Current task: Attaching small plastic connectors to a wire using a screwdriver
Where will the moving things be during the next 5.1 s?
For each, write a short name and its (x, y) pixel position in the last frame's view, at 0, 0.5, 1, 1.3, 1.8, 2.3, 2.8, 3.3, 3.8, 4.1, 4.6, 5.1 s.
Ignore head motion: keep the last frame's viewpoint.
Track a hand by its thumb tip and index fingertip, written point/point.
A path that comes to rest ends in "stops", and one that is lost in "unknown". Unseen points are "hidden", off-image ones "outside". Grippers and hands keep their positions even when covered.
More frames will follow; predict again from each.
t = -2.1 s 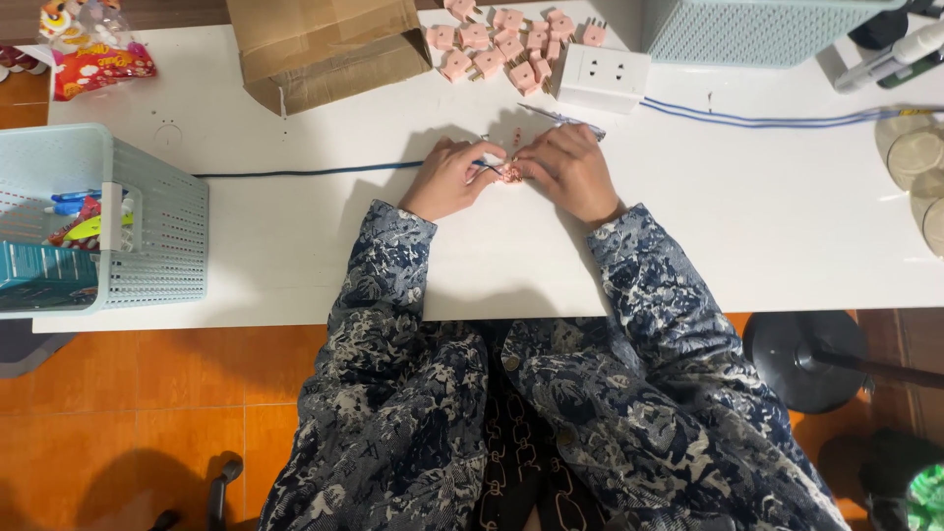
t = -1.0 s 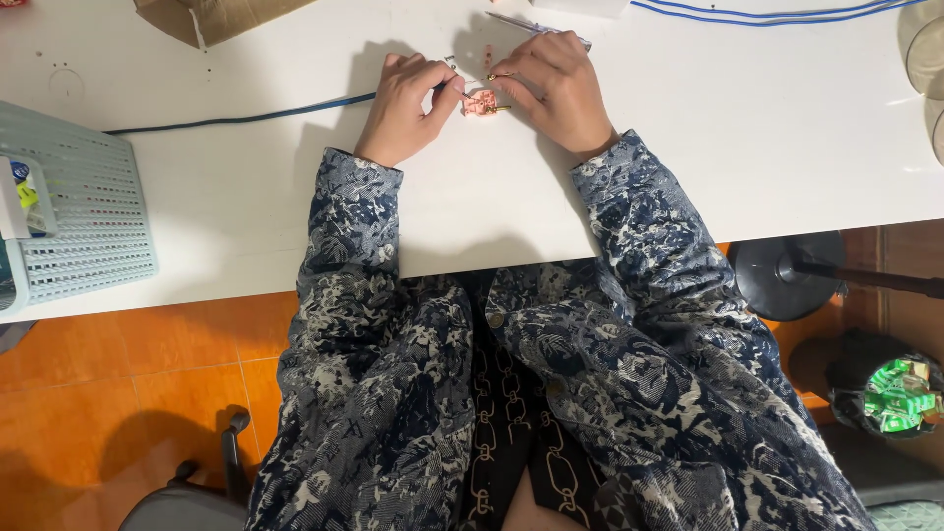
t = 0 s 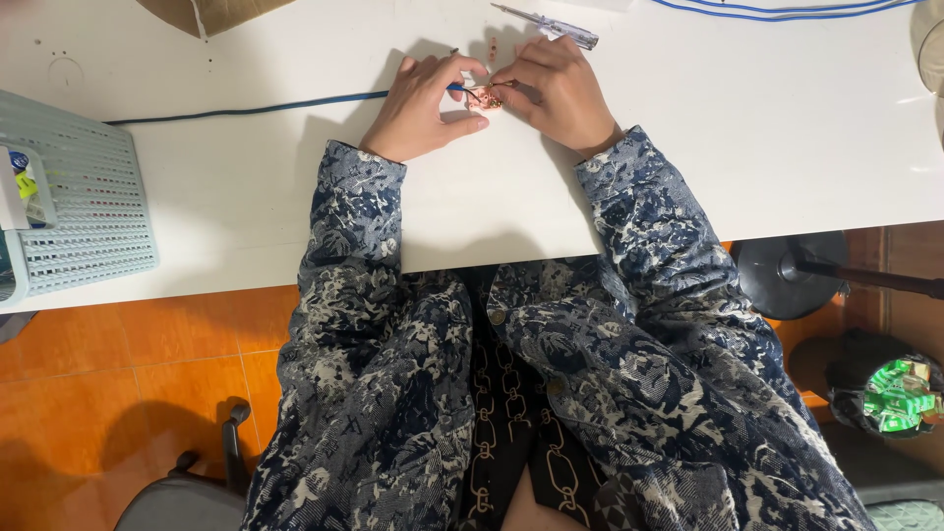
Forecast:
left hand: (482, 123)/(482, 82) (475, 106)/(481, 92) (475, 103)/(475, 97) (476, 103)/(473, 97) (472, 103)/(465, 101) (477, 101)/(477, 100) (479, 108)/(483, 98) (477, 104)/(477, 106) stops
right hand: (491, 93)/(493, 81) (493, 90)/(494, 82) (501, 88)/(496, 83) (502, 88)/(499, 84) (504, 92)/(500, 85) (508, 90)/(502, 86) (510, 87)/(499, 72) (498, 87)/(501, 75) stops

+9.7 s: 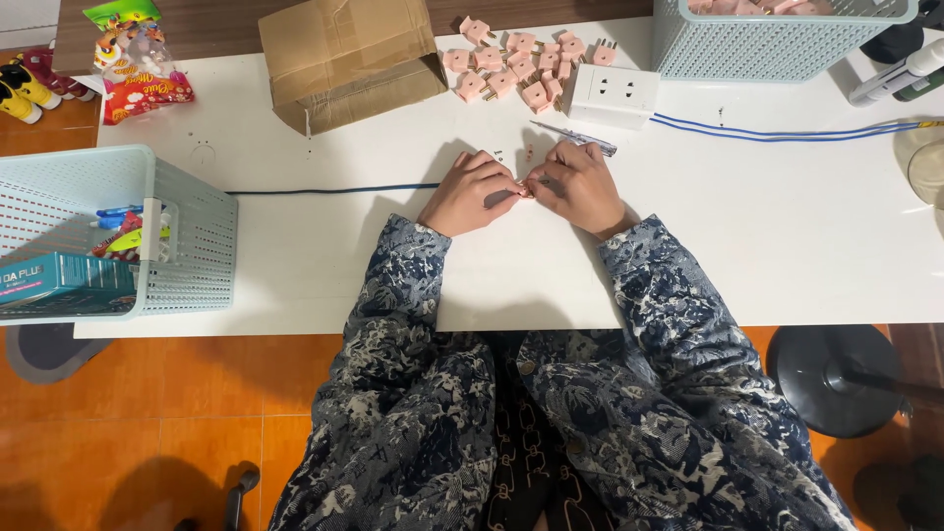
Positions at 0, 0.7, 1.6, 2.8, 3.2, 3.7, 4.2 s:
left hand: (516, 196)/(516, 195) (516, 198)/(518, 192) (520, 189)/(515, 192) (520, 180)/(518, 186) (519, 176)/(519, 184) (521, 185)/(518, 188) (523, 194)/(517, 189)

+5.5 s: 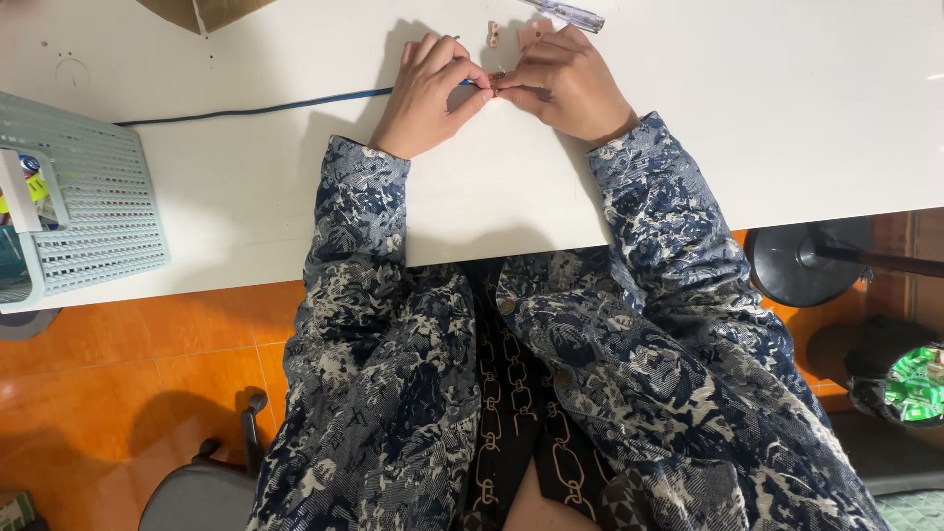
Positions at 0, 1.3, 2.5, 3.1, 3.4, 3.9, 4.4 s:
right hand: (499, 94)/(498, 84) (511, 94)/(503, 87) (498, 93)/(499, 77) (495, 88)/(504, 79) (496, 90)/(505, 79) (495, 90)/(506, 78) (511, 64)/(517, 39)

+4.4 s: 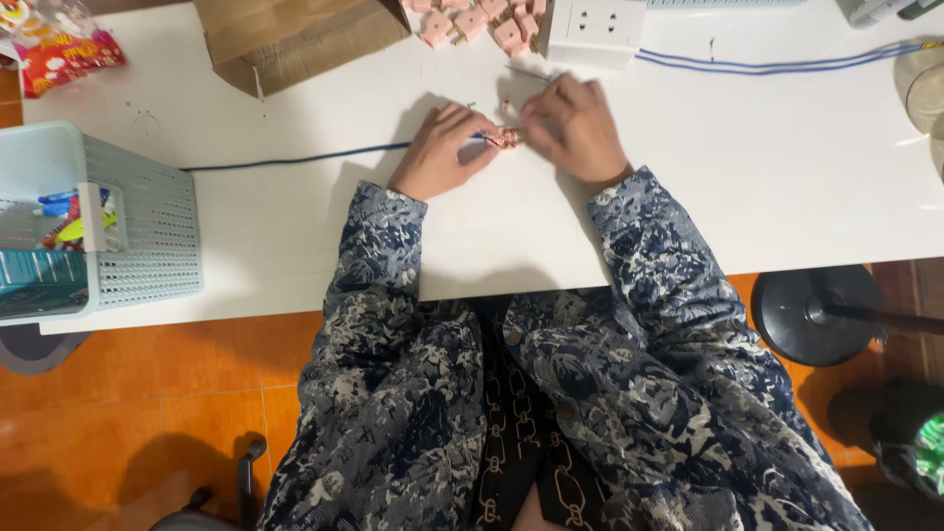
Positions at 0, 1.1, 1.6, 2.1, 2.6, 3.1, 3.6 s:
clear-handled tester screwdriver: (552, 81) (562, 64) (558, 59) (543, 90) (530, 99) stops
left hand: (495, 150)/(493, 137) (517, 152)/(515, 135) (518, 157)/(515, 142) (518, 151)/(509, 137) stops
right hand: (520, 125)/(525, 105) (569, 74)/(572, 58) (561, 59)/(561, 44) (552, 89)/(559, 35) (529, 103)/(533, 67) (526, 101)/(550, 72) (523, 102)/(548, 74)

